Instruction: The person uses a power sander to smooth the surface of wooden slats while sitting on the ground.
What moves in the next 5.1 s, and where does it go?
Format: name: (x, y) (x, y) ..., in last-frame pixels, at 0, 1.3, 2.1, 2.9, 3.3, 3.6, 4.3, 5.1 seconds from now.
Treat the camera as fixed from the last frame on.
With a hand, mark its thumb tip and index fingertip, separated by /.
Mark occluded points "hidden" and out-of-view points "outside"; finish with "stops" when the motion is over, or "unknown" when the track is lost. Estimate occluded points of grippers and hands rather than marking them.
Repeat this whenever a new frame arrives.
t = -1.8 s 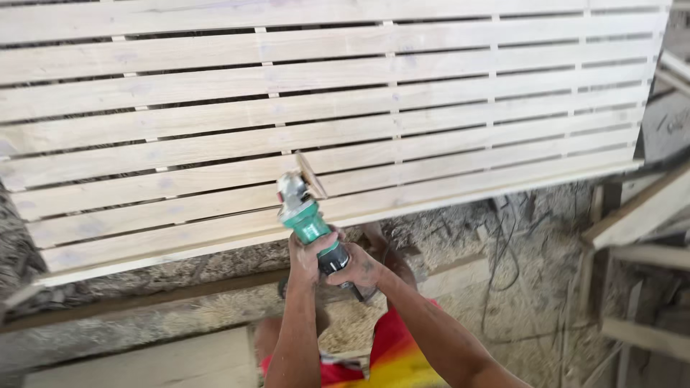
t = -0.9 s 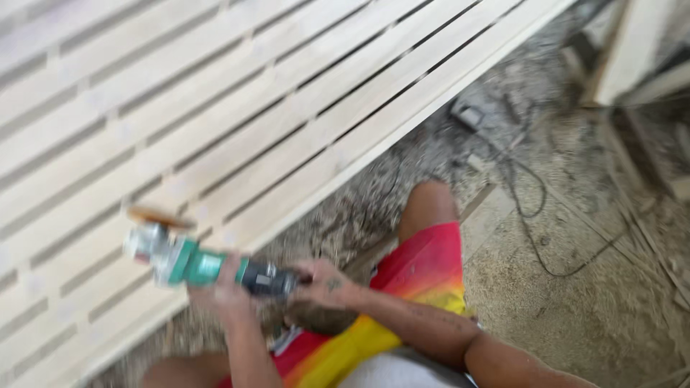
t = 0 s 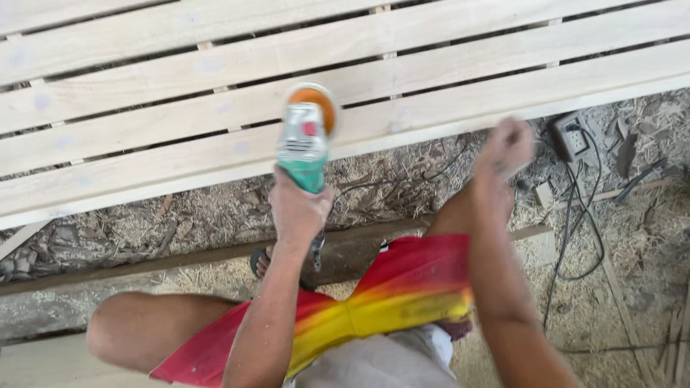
green angle grinder with orange sanding disc: (304, 149) (361, 110) (384, 106) (382, 114) (296, 171) (235, 205) (69, 272) (61, 259)
left hand: (327, 189)/(298, 169) (364, 152)/(334, 119) (390, 158)/(357, 120) (380, 170)/(354, 127) (309, 225)/(269, 190) (253, 257)/(212, 227) (95, 305)/(64, 295) (91, 288)/(63, 279)
right hand: (511, 124)/(500, 131) (534, 62)/(531, 57) (372, 130)/(368, 132) (370, 133)/(368, 141) (286, 191)/(293, 192) (231, 225)/(247, 222) (68, 291)/(111, 286) (51, 285)/(97, 266)

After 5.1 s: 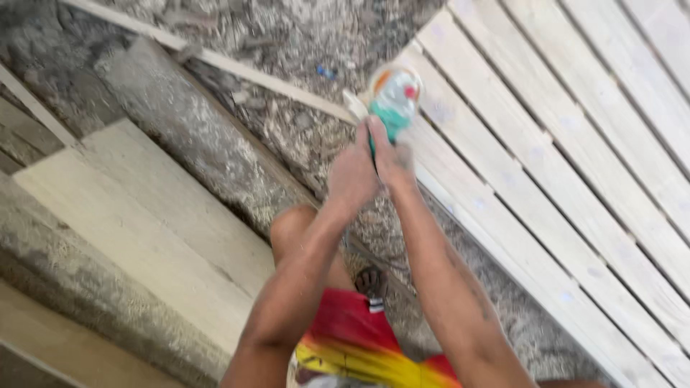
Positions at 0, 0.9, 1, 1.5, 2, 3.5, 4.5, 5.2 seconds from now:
green angle grinder with orange sanding disc: (392, 109) (382, 141) (406, 161) (502, 240) (613, 288) (520, 226) (632, 315) (426, 163)
left hand: (380, 156)/(359, 116) (378, 194)/(349, 146) (401, 208)/(378, 166) (472, 283)/(474, 235) (584, 315)/(595, 276) (497, 262)/(504, 223) (603, 333)/(618, 308) (415, 204)/(398, 171)
right hand: (372, 120)/(374, 133) (362, 153)/(360, 179) (387, 175)/(380, 203) (492, 256)/(465, 258) (611, 298)/(563, 280) (502, 235)/(462, 252) (625, 320)/(579, 307) (410, 175)/(403, 186)

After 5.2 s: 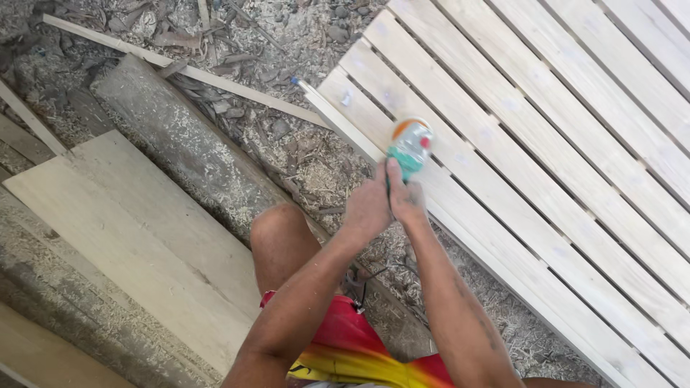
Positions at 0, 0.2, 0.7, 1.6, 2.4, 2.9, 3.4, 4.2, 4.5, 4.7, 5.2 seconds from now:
green angle grinder with orange sanding disc: (409, 153) (349, 98) (353, 88) (309, 104) (488, 250) (584, 325) (476, 233) outside outside outside outside
left hand: (398, 189)/(382, 159) (349, 138)/(326, 108) (350, 122)/(331, 97) (316, 156)/(289, 122) (454, 288)/(455, 243) (552, 352)/(562, 315) (459, 278)/(444, 244) (635, 363)/(656, 346) (650, 371)/(679, 354) (643, 353)/(661, 329) outside
right hand: (394, 163)/(389, 181) (332, 109)/(346, 134) (333, 97)/(349, 123) (287, 115)/(309, 147) (469, 255)/(458, 282) (567, 323)/(543, 338) (456, 245)/(450, 263) (682, 345)/(657, 359) outside/(672, 366) (683, 329)/(653, 335) outside

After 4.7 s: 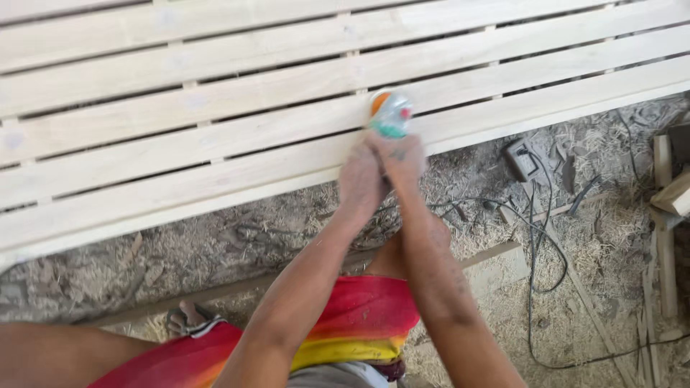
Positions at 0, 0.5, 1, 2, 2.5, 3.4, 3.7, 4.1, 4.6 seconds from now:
green angle grinder with orange sanding disc: (389, 120) (506, 103) (417, 142) (62, 306) (5, 318) (78, 319) (199, 273) (326, 219) (391, 191)
left hand: (386, 174)/(367, 148) (472, 137)/(470, 118) (398, 194)/(391, 170) (113, 338)/(82, 337) (62, 344)/(29, 345) (119, 359)/(73, 349) (216, 322)/(188, 298) (320, 258)/(302, 233) (372, 223)/(365, 208)
right hand: (368, 134)/(382, 148) (484, 104)/(490, 127) (397, 153)/(420, 170) (65, 330)/(108, 304) (2, 348)/(43, 322) (43, 361)/(93, 344) (160, 305)/(186, 301) (303, 233)/(311, 231) (371, 199)/(375, 202)

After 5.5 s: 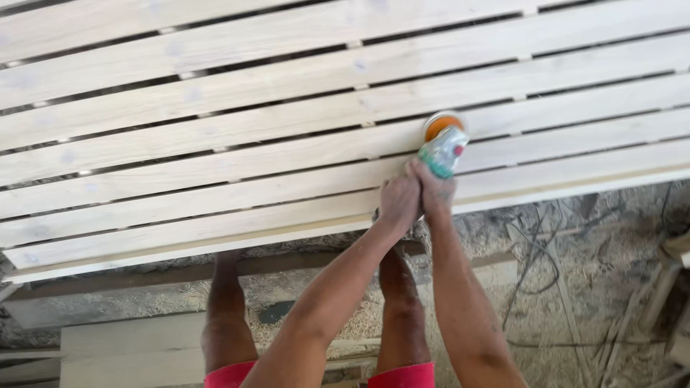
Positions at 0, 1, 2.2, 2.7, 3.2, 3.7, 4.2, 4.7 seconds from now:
green angle grinder with orange sanding disc: (441, 152) (159, 235) (147, 229) (266, 192) (402, 126) (432, 103) (302, 162) (138, 216)
left hand: (414, 187)/(409, 166) (192, 260)/(173, 257) (180, 257)/(155, 249) (286, 231)/(263, 216) (391, 177)/(373, 160) (417, 156)/(408, 151) (313, 204)/(292, 193) (176, 241)/(155, 237)
right hand: (418, 161)/(421, 163) (141, 265)/(161, 255) (122, 258)/(147, 249) (239, 219)/(261, 214) (375, 145)/(382, 146) (405, 120)/(409, 124) (281, 188)/(295, 185) (117, 245)/(138, 237)

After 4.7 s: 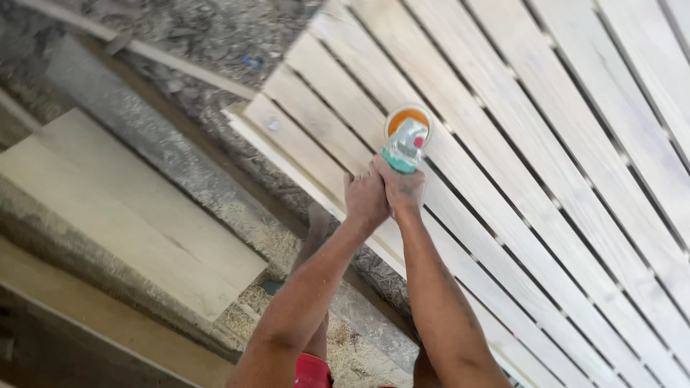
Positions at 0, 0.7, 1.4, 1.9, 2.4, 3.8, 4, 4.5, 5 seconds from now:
green angle grinder with orange sanding disc: (403, 148) (327, 85) (506, 222) (411, 109) (380, 90) (648, 295) outside (633, 278) (545, 244)
left hand: (389, 191)/(373, 166) (328, 140)/(306, 119) (465, 243)/(464, 228) (395, 160)/(377, 121) (375, 140)/(353, 110) (596, 309)/(596, 291) (636, 320)/(644, 309) (579, 292)/(588, 264) (507, 270)/(507, 244)
right hand: (378, 158)/(382, 161) (303, 130)/(317, 135) (482, 221)/(484, 217) (385, 119)/(389, 126) (353, 103)/(361, 107) (641, 294)/(624, 289) outside/(673, 312) (627, 279)/(613, 274) (528, 245)/(525, 242)

